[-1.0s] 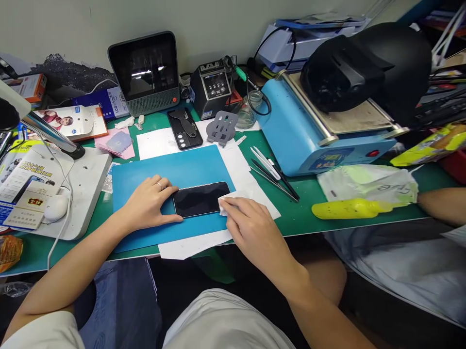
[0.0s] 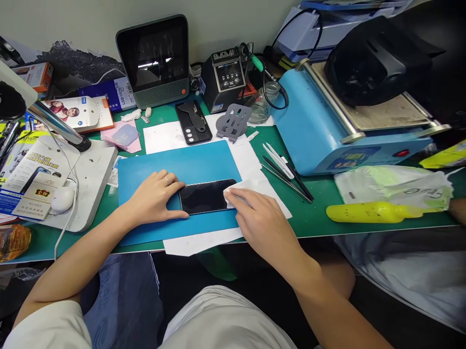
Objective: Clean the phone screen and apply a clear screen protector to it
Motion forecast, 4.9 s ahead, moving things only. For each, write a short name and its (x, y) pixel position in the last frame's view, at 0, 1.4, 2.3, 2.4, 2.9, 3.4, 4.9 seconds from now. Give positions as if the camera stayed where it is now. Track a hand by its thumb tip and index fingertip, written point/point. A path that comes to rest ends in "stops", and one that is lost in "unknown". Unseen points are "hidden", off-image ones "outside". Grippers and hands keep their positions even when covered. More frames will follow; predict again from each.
white cleaning wipe: (237, 191) (217, 184) (219, 190) (217, 191) (197, 186) (200, 182) (245, 199)
right hand: (242, 205)/(223, 193) (217, 202)/(196, 192) (219, 207)/(199, 196) (215, 207)/(197, 196) (196, 206)/(179, 196) (195, 201)/(181, 189) (255, 216)/(229, 207)

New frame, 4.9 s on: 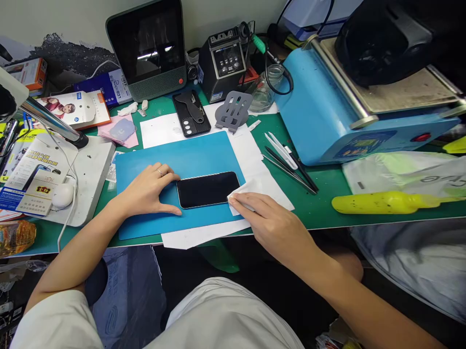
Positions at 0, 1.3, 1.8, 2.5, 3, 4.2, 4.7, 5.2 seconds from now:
white cleaning wipe: (243, 192) (221, 189) (224, 190) (231, 188) (196, 178) (222, 180) (234, 188) (235, 191)
right hand: (253, 209)/(227, 201) (220, 208)/(204, 209) (224, 207)/(211, 207) (235, 204)/(217, 202) (183, 212)/(180, 191) (207, 196)/(205, 175) (220, 205)/(219, 183) (218, 211)/(218, 188)

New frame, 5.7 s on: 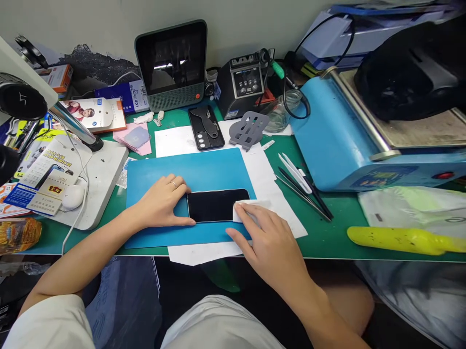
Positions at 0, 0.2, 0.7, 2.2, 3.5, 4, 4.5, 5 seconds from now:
white cleaning wipe: (248, 207) (244, 198) (248, 202) (210, 194) (214, 204) (255, 190) (239, 192) (242, 204)
right hand: (227, 224)/(232, 203) (227, 219)/(231, 198) (227, 230)/(231, 202) (178, 225)/(186, 201) (190, 234)/(189, 213) (231, 215)/(235, 192) (212, 221)/(219, 196) (222, 218)/(225, 201)

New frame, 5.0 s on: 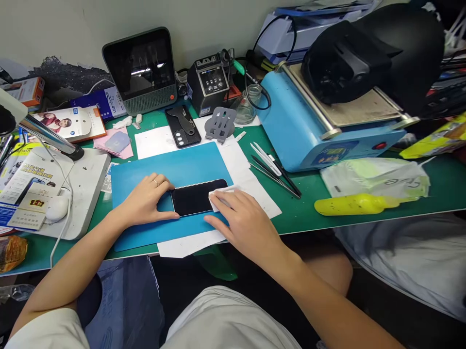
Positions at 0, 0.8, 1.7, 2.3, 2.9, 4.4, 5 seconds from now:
white cleaning wipe: (221, 195) (206, 195) (193, 201) (187, 189) (206, 204) (225, 184) (240, 195)
right hand: (205, 211)/(206, 194) (176, 221)/(182, 195) (164, 230)/(169, 201) (168, 217)/(172, 195) (180, 232)/(185, 203) (209, 211)/(211, 188) (215, 229)/(219, 194)

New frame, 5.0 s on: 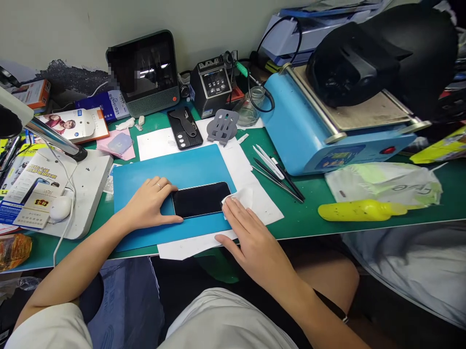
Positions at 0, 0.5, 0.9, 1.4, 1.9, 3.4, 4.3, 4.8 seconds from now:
white cleaning wipe: (240, 199) (238, 198) (234, 195) (223, 188) (229, 188) (230, 200) (185, 185) (223, 197)
left hand: (184, 221)/(178, 192) (184, 222)/(178, 192) (185, 222)/(179, 192) (184, 222)/(179, 193) (186, 222)/(178, 192) (180, 227)/(179, 190) (163, 204)/(172, 184) (183, 226)/(181, 189)
right hand: (215, 231)/(220, 197) (211, 232)/(219, 195) (207, 232)/(212, 196) (203, 224)/(206, 192) (207, 228)/(212, 190) (216, 239)/(215, 206) (160, 230)/(165, 195) (209, 239)/(213, 203)

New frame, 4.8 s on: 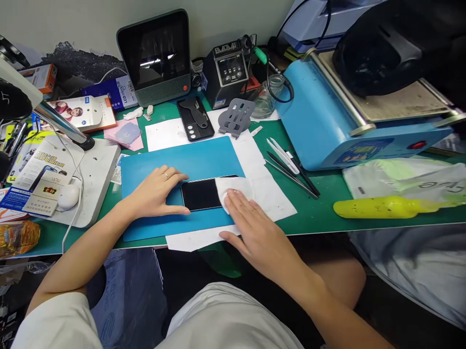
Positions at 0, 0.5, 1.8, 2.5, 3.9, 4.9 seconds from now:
white cleaning wipe: (234, 190) (210, 175) (193, 163) stops
left hand: (192, 217)/(190, 180) (176, 200)/(188, 176) (193, 216)/(191, 181) stops
right hand: (218, 232)/(224, 195) (189, 213)/(193, 182) (194, 190)/(184, 192) (195, 188)/(185, 191) (200, 189)/(189, 191) (233, 179)/(226, 167)

